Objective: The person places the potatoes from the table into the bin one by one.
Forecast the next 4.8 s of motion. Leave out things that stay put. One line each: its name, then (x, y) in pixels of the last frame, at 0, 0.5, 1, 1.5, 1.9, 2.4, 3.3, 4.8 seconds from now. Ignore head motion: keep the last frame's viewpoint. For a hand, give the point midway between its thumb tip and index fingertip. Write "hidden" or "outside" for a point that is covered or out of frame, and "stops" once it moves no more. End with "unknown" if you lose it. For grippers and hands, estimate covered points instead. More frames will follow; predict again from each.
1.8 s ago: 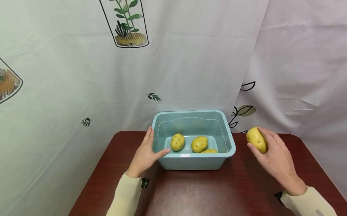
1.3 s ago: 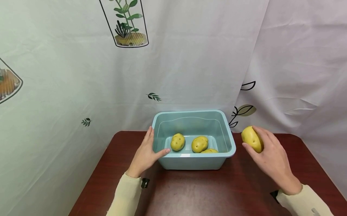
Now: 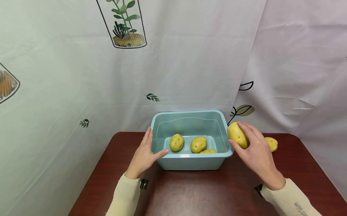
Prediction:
oblong yellow potato: (237, 135) (229, 134) (222, 134) (216, 134) (213, 135) (210, 136) (210, 137) (212, 143)
right hand: (233, 133) (225, 132) (217, 133) (211, 133) (208, 134) (205, 136) (205, 137) (215, 133)

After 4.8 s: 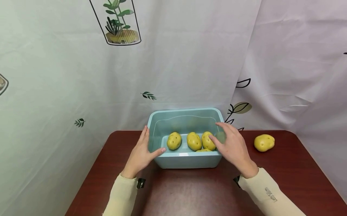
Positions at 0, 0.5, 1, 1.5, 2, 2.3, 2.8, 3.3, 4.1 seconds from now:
right hand: (212, 131) (221, 130) (230, 129) (239, 130) (246, 132) (249, 133) (255, 134) (259, 136) (260, 139)

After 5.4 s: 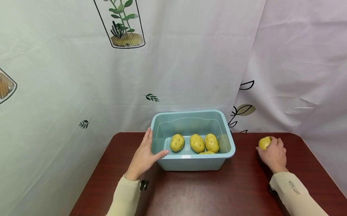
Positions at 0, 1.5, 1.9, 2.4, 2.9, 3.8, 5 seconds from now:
plump yellow potato: (266, 144) (268, 145) (268, 144) (267, 142) (265, 141) (262, 138) (254, 136)
right hand: (266, 145) (270, 146) (269, 144) (268, 142) (266, 140) (261, 137) (253, 134)

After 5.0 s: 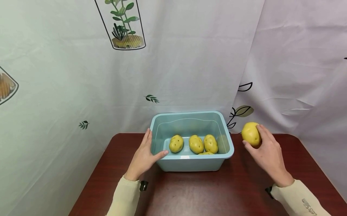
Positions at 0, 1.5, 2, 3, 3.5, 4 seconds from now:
plump yellow potato: (252, 134) (238, 132) (232, 132) (220, 134) (216, 134) (212, 135)
right hand: (251, 134) (237, 133) (231, 134) (218, 135) (214, 135) (209, 136)

